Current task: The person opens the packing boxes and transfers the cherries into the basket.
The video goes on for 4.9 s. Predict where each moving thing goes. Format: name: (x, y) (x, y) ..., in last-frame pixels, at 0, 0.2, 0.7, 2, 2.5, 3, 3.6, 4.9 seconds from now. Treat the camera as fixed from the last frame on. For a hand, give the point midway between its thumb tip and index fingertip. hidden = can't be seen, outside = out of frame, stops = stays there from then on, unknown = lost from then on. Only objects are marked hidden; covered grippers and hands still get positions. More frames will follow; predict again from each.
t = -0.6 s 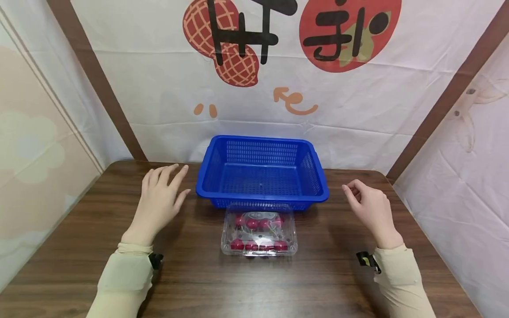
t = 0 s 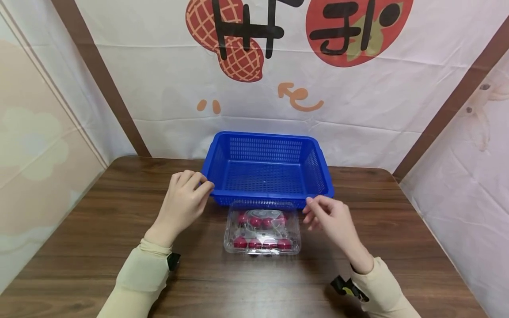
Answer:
left hand: (200, 187) (207, 189) (218, 197) (218, 243) stops
right hand: (296, 205) (275, 219) (243, 229) (202, 266) (200, 259) (215, 251) (218, 251) (223, 249)

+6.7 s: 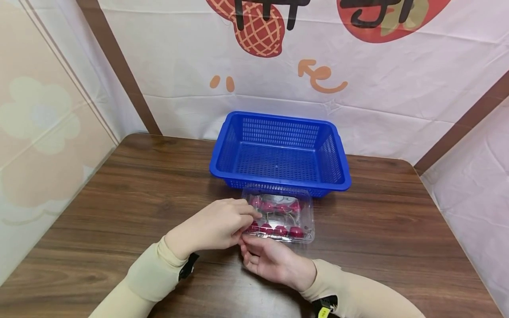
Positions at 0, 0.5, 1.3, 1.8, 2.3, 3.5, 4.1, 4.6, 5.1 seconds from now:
left hand: (233, 230) (241, 228) (283, 232) (296, 232) (302, 238) (307, 235) (308, 234) (310, 233) (318, 236)
right hand: (232, 236) (250, 251) (294, 247) (303, 235) (305, 231) (301, 233) stops

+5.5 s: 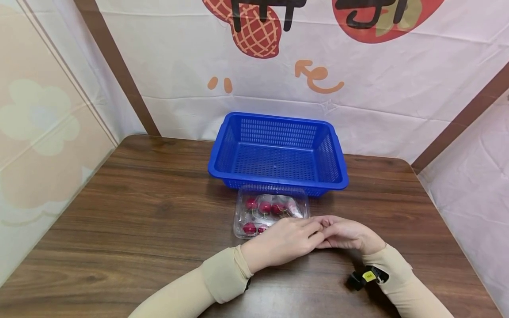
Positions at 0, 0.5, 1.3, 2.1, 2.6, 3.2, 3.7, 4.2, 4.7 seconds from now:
clear plastic clamshell box: (272, 213) (272, 212) (271, 214) (271, 214) (272, 214) (278, 216) (279, 217) (282, 219) (285, 226)
left hand: (314, 233) (294, 232) (270, 231) (267, 225) (267, 222) (271, 217) (274, 214) (277, 210) (276, 201)
right hand: (299, 233) (299, 232) (298, 232) (291, 235) (295, 231) (296, 230) (300, 230) (304, 230) (311, 228)

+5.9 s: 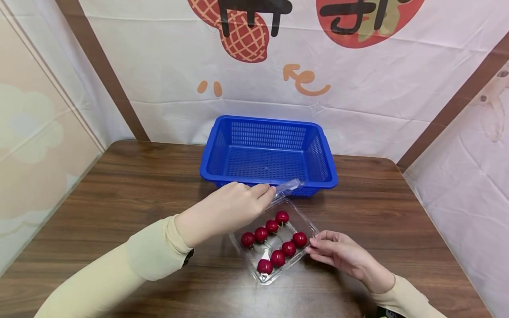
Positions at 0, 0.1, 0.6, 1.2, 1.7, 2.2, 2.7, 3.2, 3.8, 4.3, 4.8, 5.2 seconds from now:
clear plastic clamshell box: (272, 233) (271, 233) (269, 235) (268, 234) (265, 235) (260, 236) (261, 236) (258, 232) (257, 226) stops
red cherry: (282, 217) (281, 217) (279, 217) (279, 217) (278, 218) (274, 221) (276, 219) (273, 215) (270, 208) stops
left hand: (258, 193) (257, 194) (248, 194) (228, 198) (212, 205) (195, 210) (192, 213) (192, 214) (192, 216) (195, 218) stops
right hand: (302, 242) (303, 240) (305, 232) (307, 223) (307, 219) (305, 220) (307, 231) (304, 227) (300, 216) stops

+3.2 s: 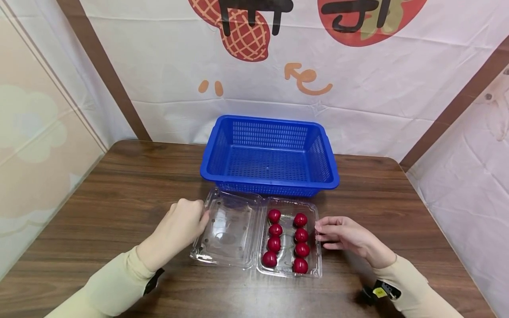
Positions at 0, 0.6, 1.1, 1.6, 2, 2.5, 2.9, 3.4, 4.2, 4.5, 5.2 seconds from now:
red cherry: (274, 216) (271, 208) stops
left hand: (193, 214) (193, 216) (196, 218) (198, 218) (200, 219) (199, 220) (213, 211) (243, 221) (249, 225) stops
right hand: (305, 228) (301, 216) (300, 213) (300, 213) (300, 212) (300, 212) (300, 212) (302, 210) (305, 209) (308, 209) (298, 203)

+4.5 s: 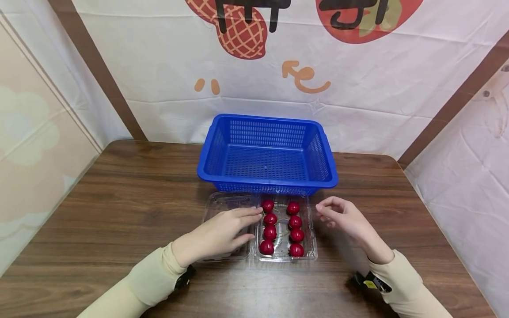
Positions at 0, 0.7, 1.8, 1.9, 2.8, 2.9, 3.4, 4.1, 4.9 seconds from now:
right hand: (307, 209) (297, 203) (262, 202) (260, 203) (255, 207) (255, 209) (257, 209) (257, 214) (256, 214)

